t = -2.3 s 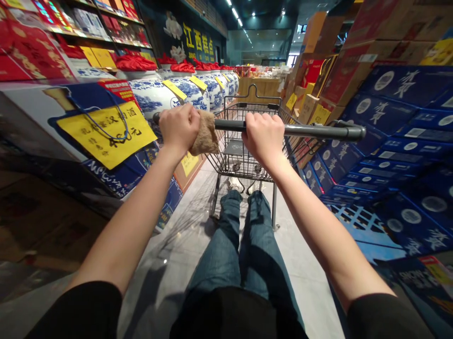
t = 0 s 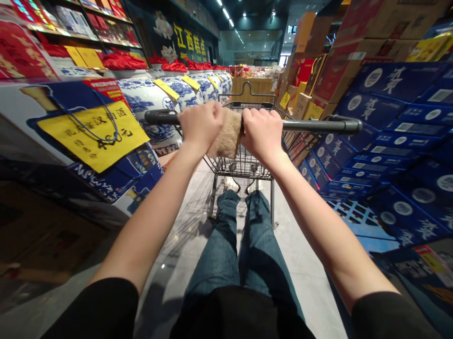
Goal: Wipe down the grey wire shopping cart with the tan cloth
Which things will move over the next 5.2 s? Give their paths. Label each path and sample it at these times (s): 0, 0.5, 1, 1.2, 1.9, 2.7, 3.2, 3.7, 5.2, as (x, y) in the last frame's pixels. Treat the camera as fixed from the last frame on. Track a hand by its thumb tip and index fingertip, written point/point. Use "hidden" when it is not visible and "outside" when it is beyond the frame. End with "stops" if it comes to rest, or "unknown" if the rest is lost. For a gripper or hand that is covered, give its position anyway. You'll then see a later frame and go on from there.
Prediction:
tan cloth: (226, 133) (205, 129) (199, 129) (235, 139) (215, 128) (261, 132) (244, 127) (247, 137) (283, 137)
left hand: (218, 108)/(220, 112) (199, 106)/(200, 115) (196, 106)/(199, 113) (226, 115)/(226, 117) (213, 114)/(220, 96) (212, 110)/(208, 123) (220, 111)/(216, 123) (224, 110)/(219, 121) (218, 111)/(217, 122)
right hand: (246, 126)/(243, 122) (244, 128)/(242, 119) (245, 131)/(240, 111) (246, 131)/(241, 101) (230, 131)/(223, 114) (266, 127)/(266, 123) (250, 136)/(248, 117) (253, 125)/(256, 124) (269, 108)/(272, 117)

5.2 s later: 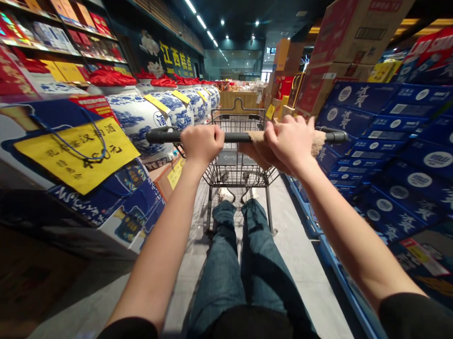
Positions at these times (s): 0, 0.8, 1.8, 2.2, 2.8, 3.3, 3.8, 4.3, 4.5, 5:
tan cloth: (280, 149) (265, 144) (285, 144) (264, 138) (259, 129) (263, 126) (270, 126) (277, 129) (265, 125) (269, 127)
grey wire shopping cart: (239, 160) (239, 160) (238, 152) (243, 146) (247, 142) stops
left hand: (218, 127)/(216, 136) (218, 127)/(213, 136) (215, 127)/(214, 137) (221, 120)/(219, 129) (232, 110)/(227, 117) (238, 108)/(232, 114) stops
right hand: (266, 124)/(267, 131) (230, 124)/(237, 137) (278, 121)/(275, 136) (251, 120)/(253, 131) (248, 111)/(249, 120) (254, 109)/(254, 118) (257, 109)/(257, 117) (272, 108)/(271, 119) (256, 108)/(256, 117) (258, 111)/(257, 117)

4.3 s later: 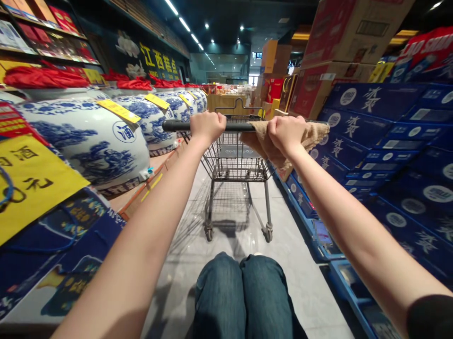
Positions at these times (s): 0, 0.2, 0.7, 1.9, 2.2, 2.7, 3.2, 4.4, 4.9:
tan cloth: (279, 141) (263, 137) (269, 140) (283, 141) (290, 143) (263, 141) (262, 141) (254, 144) (263, 142)
right hand: (271, 115)/(269, 128) (250, 116)/(250, 126) (253, 120)/(251, 127) (269, 119)/(266, 129) (277, 122)/(278, 131) (258, 122)/(261, 131) (246, 120)/(248, 131) (237, 121)/(242, 128) (244, 120)/(251, 129)

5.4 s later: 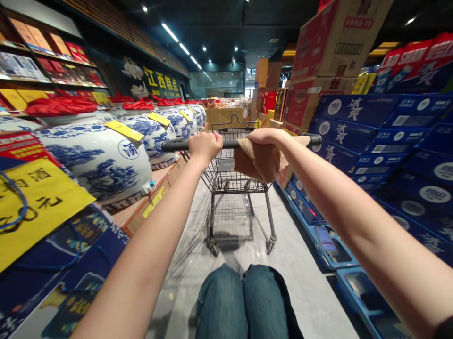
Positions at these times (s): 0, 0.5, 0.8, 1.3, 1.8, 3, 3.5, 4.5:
tan cloth: (262, 157) (259, 156) (277, 155) (301, 155) (284, 158) (250, 161) (249, 161) (263, 154)
right hand: (246, 135)/(250, 143) (244, 136)/(250, 145) (259, 133)/(260, 142) (288, 131)/(288, 141) (272, 137)/(275, 145) (236, 160)/(242, 156) (229, 152)/(234, 150) (255, 147)/(259, 145)

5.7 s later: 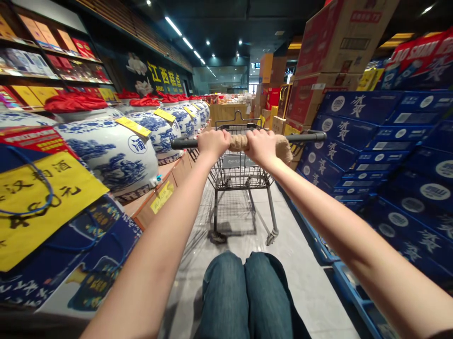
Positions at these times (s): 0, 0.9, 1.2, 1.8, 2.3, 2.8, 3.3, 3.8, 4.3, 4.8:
tan cloth: (262, 147) (283, 147) (269, 149) (278, 148) (285, 157) (269, 159) (246, 156) (248, 158) (286, 160) (251, 157)
left hand: (224, 130)/(219, 139) (219, 130)/(214, 140) (222, 130)/(217, 140) (223, 130)/(217, 140) (219, 131)/(214, 140) (214, 132)/(209, 142) (215, 132)/(210, 141) (214, 133)/(209, 142) (212, 132)/(207, 142) (215, 133)/(209, 143)
right hand: (249, 145)/(248, 140) (279, 143)/(279, 141) (256, 146)/(256, 140) (265, 147)/(269, 138) (284, 133)/(280, 140) (267, 144)/(267, 141) (237, 137)/(241, 143) (236, 139)/(242, 147) (275, 150)/(280, 143) (233, 152)/(240, 145)

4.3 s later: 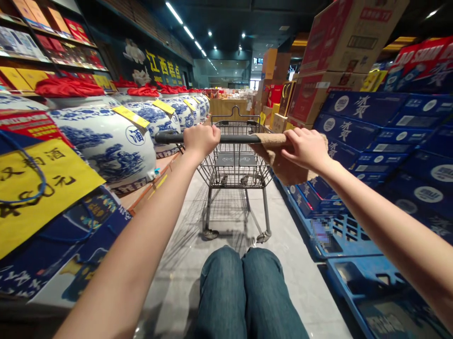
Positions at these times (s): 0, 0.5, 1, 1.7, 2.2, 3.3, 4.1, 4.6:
tan cloth: (289, 157) (254, 153) (252, 150) (278, 146) (292, 151) (229, 153) (243, 161) (259, 154)
left hand: (215, 126)/(209, 135) (219, 127)/(211, 137) (220, 127)/(213, 136) (215, 126)/(207, 136) (206, 127)/(197, 138) (206, 128)/(198, 137) (208, 129)/(200, 139) (212, 128)/(205, 138)
right hand: (279, 146)/(284, 140) (236, 147)/(244, 141) (227, 142)/(233, 141) (263, 143)/(264, 140) (294, 138)/(295, 144) (215, 146)/(229, 142) (229, 130)/(241, 134) (253, 130)/(257, 139)

